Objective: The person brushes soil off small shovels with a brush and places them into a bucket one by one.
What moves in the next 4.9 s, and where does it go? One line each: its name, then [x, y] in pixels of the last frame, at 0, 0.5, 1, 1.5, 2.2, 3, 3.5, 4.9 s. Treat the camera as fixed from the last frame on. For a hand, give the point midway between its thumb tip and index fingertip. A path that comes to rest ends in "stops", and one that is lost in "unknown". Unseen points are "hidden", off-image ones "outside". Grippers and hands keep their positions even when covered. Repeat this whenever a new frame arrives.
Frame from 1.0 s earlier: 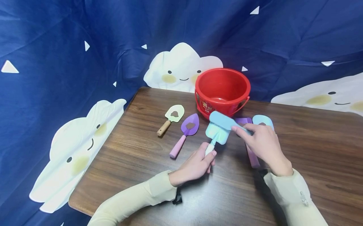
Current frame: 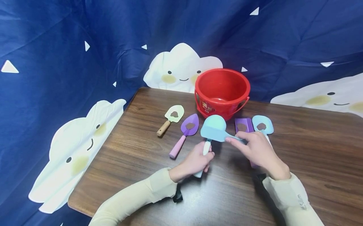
light blue cleaning brush: [223, 136] [237, 124] [224, 131] [228, 128] [229, 132] [240, 124] [226, 130] [227, 129]
right hand: [235, 143] [248, 134] [236, 139] [240, 135] [242, 140] [252, 135] [240, 139] [241, 137]

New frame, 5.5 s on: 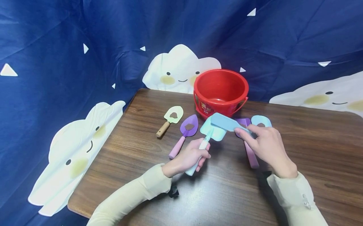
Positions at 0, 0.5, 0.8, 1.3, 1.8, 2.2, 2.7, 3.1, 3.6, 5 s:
light blue cleaning brush: [234, 126] [244, 121] [244, 126] [241, 129] [239, 131] [239, 132] stops
light blue shovel with pale handle: [206, 139] [207, 140] [200, 126] [200, 103] [203, 91] [210, 93] [212, 94] [218, 97] stops
left hand: [212, 154] [210, 153] [204, 139] [205, 110] [203, 98] [207, 98] [207, 97] [202, 96] [191, 108] [185, 145]
right hand: [246, 137] [258, 133] [258, 136] [254, 138] [252, 140] [252, 140] [252, 141] [252, 141] stops

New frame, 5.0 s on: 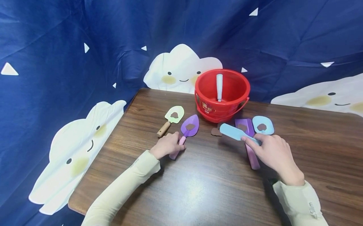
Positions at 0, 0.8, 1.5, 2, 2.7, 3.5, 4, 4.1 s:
light blue cleaning brush: [241, 135] [241, 136] [240, 136] [240, 136] [234, 137] [222, 141] [221, 139] [222, 138]
pointed purple shovel with pink handle: [184, 137] [185, 136] [186, 138] [190, 139] [196, 142] [202, 144] stops
brown soil piece: [190, 127] [191, 127] [194, 128] [197, 128] [203, 130] [211, 130] hidden hidden
left hand: [186, 145] [187, 143] [190, 144] [195, 147] [201, 151] [207, 155] stops

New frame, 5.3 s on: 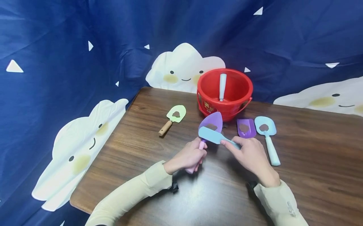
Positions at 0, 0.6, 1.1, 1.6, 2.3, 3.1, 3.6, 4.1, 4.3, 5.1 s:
light blue cleaning brush: [220, 139] [226, 134] [231, 131] [234, 130] [233, 137] [230, 130] [231, 129] [227, 136] [227, 137] [228, 129]
pointed purple shovel with pink handle: [204, 141] [207, 142] [210, 142] [213, 141] [212, 145] [209, 142] stops
left hand: [210, 152] [213, 153] [218, 153] [220, 151] [219, 154] [216, 153] [217, 152] [215, 150] [215, 152] [215, 154]
right hand: [231, 145] [239, 143] [245, 141] [247, 137] [246, 144] [244, 140] [243, 140] [239, 143] [239, 144] [241, 140]

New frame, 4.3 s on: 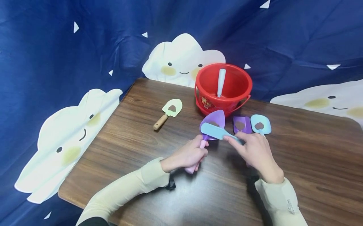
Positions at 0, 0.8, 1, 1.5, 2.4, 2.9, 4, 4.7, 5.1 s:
light blue cleaning brush: [223, 134] [225, 127] [226, 124] [226, 125] [229, 125] [221, 133] [214, 139] [228, 126] [216, 137]
pointed purple shovel with pink handle: [204, 140] [204, 140] [203, 140] [201, 140] [196, 144] stops
brown soil piece: [214, 124] [211, 124] [211, 124] [206, 126] [210, 122] hidden hidden hidden hidden
left hand: [210, 149] [210, 151] [209, 152] [209, 150] [202, 153] stops
right hand: [235, 142] [237, 138] [237, 134] [238, 136] [241, 135] [233, 140] [225, 145] [239, 136] [228, 143]

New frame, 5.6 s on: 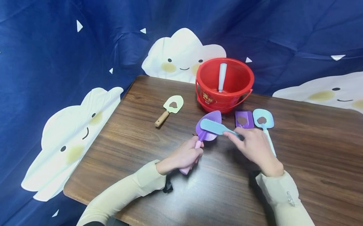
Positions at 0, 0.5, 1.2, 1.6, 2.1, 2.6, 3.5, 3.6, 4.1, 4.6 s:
light blue cleaning brush: [222, 130] [233, 121] [216, 136] [223, 129] [233, 119] [217, 134] [237, 117] [239, 115] [241, 116] [238, 119]
pointed purple shovel with pink handle: [200, 141] [199, 143] [200, 141] [200, 142] [201, 142] [203, 139] [200, 135] [200, 133] [194, 115] [199, 98]
left hand: [206, 150] [206, 151] [208, 148] [208, 149] [209, 150] [212, 148] [208, 143] [208, 141] [202, 122] [207, 105]
right hand: [234, 138] [245, 129] [231, 143] [235, 136] [246, 129] [231, 141] [249, 128] [251, 128] [255, 129] [252, 132]

